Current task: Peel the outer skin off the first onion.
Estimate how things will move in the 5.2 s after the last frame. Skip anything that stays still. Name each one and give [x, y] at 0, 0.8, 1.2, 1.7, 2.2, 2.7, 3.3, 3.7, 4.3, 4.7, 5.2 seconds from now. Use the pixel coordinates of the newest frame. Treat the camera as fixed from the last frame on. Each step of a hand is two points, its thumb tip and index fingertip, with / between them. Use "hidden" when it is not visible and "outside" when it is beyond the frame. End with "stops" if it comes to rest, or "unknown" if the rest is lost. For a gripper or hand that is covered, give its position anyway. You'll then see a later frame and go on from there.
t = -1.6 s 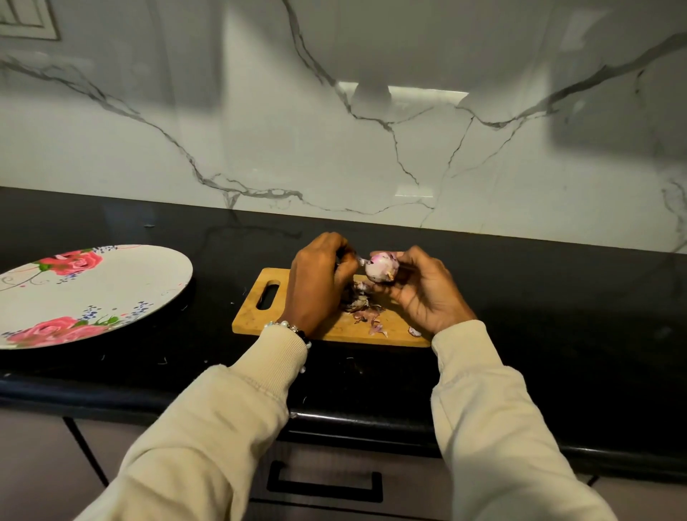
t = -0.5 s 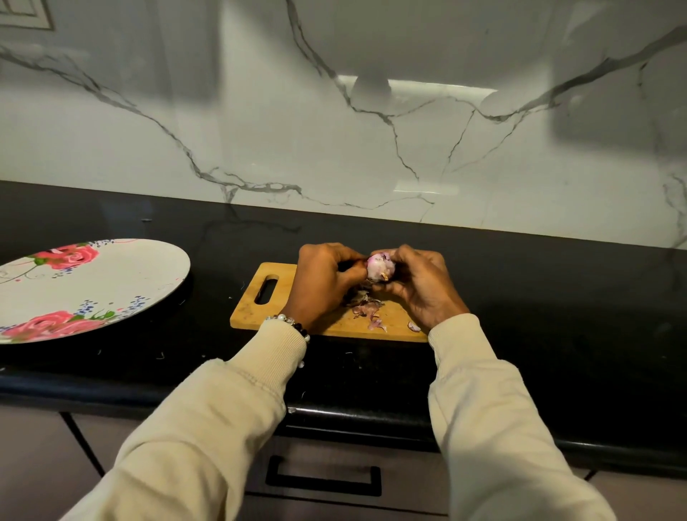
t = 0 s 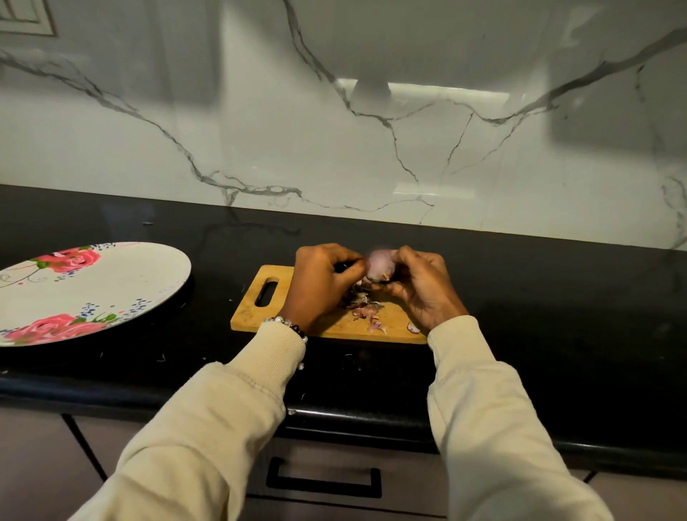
small red onion: [381, 266] [395, 251] [382, 252] [373, 255] [374, 255] [372, 256] [373, 257] [362, 252] [362, 259] [362, 253] [368, 256]
left hand: [363, 261]/[364, 256] [342, 248]/[345, 248] [361, 245]/[363, 251] [357, 256]/[362, 256] [349, 252]/[359, 254] [350, 258]/[351, 255] [373, 267]/[368, 234] [366, 265]/[353, 217] [372, 273]/[354, 217] [370, 260]/[353, 217] [346, 256]/[356, 218]
right hand: [389, 257]/[375, 260] [407, 243]/[400, 243] [395, 247]/[387, 246] [384, 251]/[377, 244] [386, 252]/[377, 248] [384, 253]/[375, 251] [387, 248]/[377, 253] [388, 247]/[387, 232] [370, 266]/[384, 226] [375, 264]/[380, 228] [381, 254]/[377, 237]

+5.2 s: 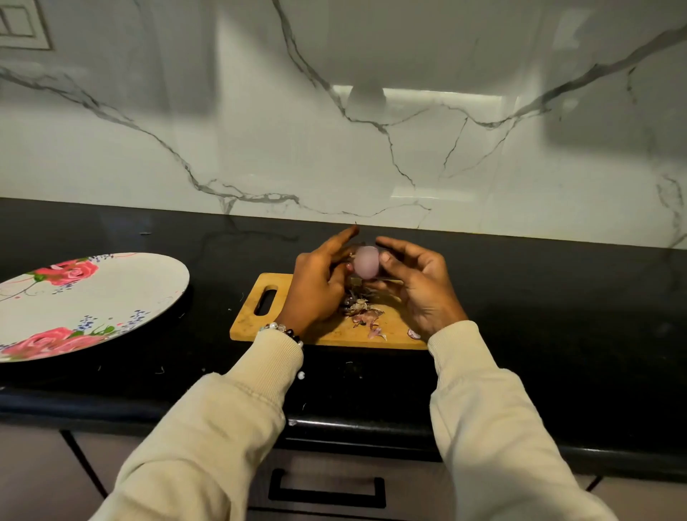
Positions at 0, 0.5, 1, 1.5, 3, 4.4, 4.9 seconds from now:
left hand: [344, 263]/[353, 224] [353, 260]/[354, 245] [353, 266]/[357, 250] [344, 264]/[353, 252] [354, 263]/[358, 257] [346, 260]/[359, 246] [357, 261]/[357, 245]
right hand: [379, 260]/[375, 243] [368, 271]/[369, 247] [362, 275]/[364, 248] [363, 275]/[363, 249] [365, 271]/[367, 242] [382, 255]/[372, 238] [376, 260]/[369, 239]

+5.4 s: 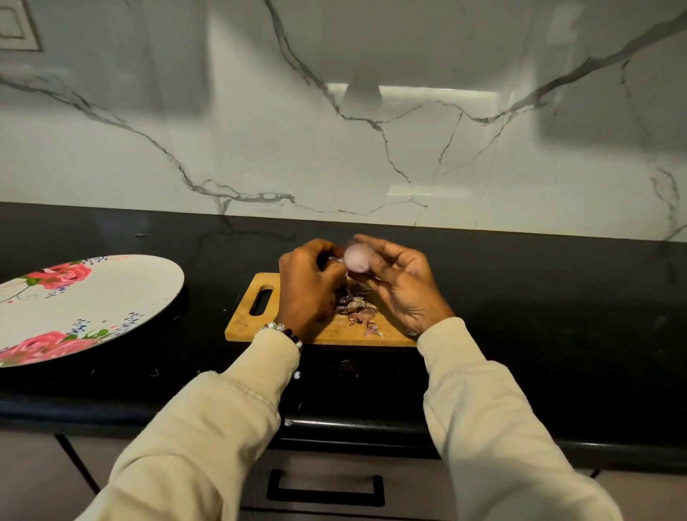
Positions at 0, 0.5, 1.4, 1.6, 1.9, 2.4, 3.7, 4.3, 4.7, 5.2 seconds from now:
small red onion: [359, 258] [368, 253] [371, 266] [369, 264] [366, 259] [362, 265] [366, 262] [366, 270] [364, 268] [389, 257]
left hand: [339, 260]/[343, 250] [336, 257]/[350, 247] [360, 265]/[359, 251] [356, 261]/[358, 251] [366, 268]/[356, 248] [367, 274]/[356, 259] [361, 266]/[354, 242] [367, 268]/[358, 261] [363, 267]/[353, 265] [359, 260]/[353, 267]
right hand: [367, 259]/[356, 238] [377, 256]/[365, 234] [371, 259]/[366, 244] [368, 261]/[366, 246] [375, 260]/[369, 239] [367, 264]/[360, 243] [372, 261]/[367, 243] [371, 267]/[365, 248] [370, 267]/[366, 249] [392, 257]/[394, 242]

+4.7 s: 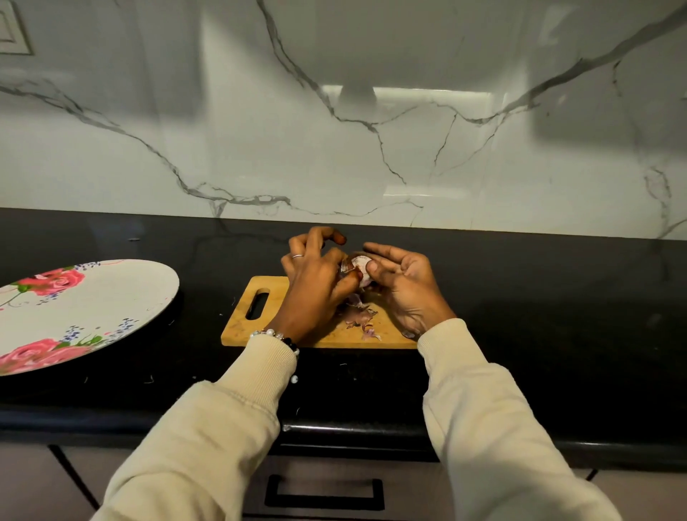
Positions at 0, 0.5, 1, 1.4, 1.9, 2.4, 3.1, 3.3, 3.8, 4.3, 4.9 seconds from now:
small red onion: [361, 271] [386, 259] [375, 257] [368, 262] [365, 268] [360, 271] [370, 263] [370, 264] [369, 272] [372, 278] [384, 267]
left hand: [360, 270]/[350, 267] [355, 262]/[349, 270] [354, 269]/[342, 263] [331, 257]/[340, 244] [349, 260]/[353, 247] [347, 274]/[351, 261] [319, 257]/[339, 244] [343, 243]/[342, 240] [350, 256]/[352, 244] [357, 276]/[359, 267] [344, 251]/[347, 263]
right hand: [367, 269]/[363, 251] [389, 259]/[391, 244] [385, 255]/[383, 235] [377, 254]/[373, 231] [369, 257]/[381, 224] [364, 263]/[375, 235] [378, 251]/[384, 226] [379, 248]/[384, 226] [374, 246]/[387, 232] [366, 247]/[395, 228] [389, 238]/[394, 227]

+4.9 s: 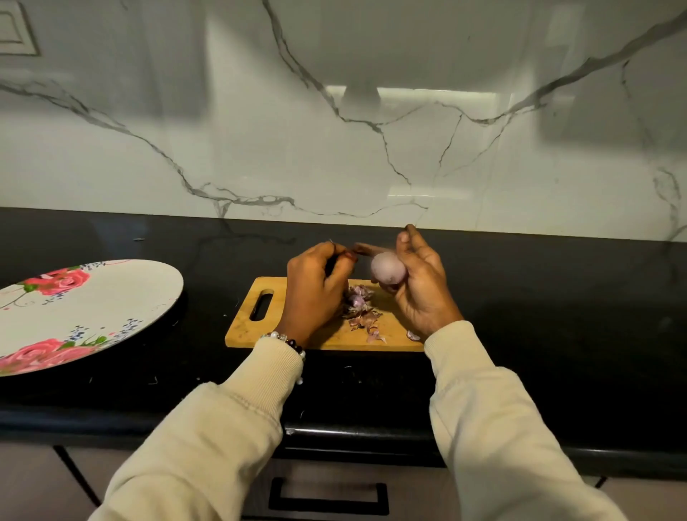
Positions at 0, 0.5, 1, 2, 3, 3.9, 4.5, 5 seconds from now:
small red onion: [389, 269] [383, 269] [377, 269] [362, 260] [363, 265] stops
left hand: [349, 253]/[352, 264] [354, 255]/[360, 251] [364, 267]/[364, 251] [339, 259]/[336, 254] [348, 264]/[353, 251] [351, 269]/[353, 256] [323, 255]/[341, 252] [358, 262]/[360, 256]
right hand: [394, 239]/[399, 228] [386, 241]/[404, 221] [391, 235]/[397, 228] [370, 264]/[384, 227] [370, 271]/[392, 229] [372, 272]/[396, 233] [379, 262]/[396, 229] [376, 262]/[394, 228]

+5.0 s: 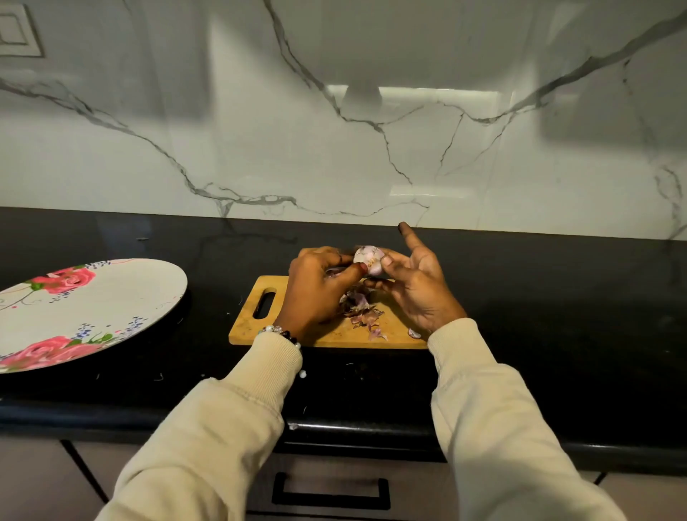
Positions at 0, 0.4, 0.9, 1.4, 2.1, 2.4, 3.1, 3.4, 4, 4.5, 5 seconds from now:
small red onion: [369, 261] [365, 262] [371, 256] [377, 255] [372, 263] [367, 267] [365, 264] [366, 272] [362, 275] [368, 268] [368, 275]
left hand: [360, 260]/[362, 255] [349, 268]/[354, 259] [329, 243]/[341, 252] [348, 252]/[358, 239] [356, 266]/[355, 258] [360, 270]/[357, 268] [353, 262]/[356, 242] [352, 266]/[354, 252] [343, 266]/[350, 255] [354, 266]/[355, 255] [360, 297]/[353, 272]
right hand: [377, 261]/[396, 226] [374, 266]/[394, 229] [380, 256]/[398, 225] [388, 250]/[402, 226] [374, 259]/[399, 234] stops

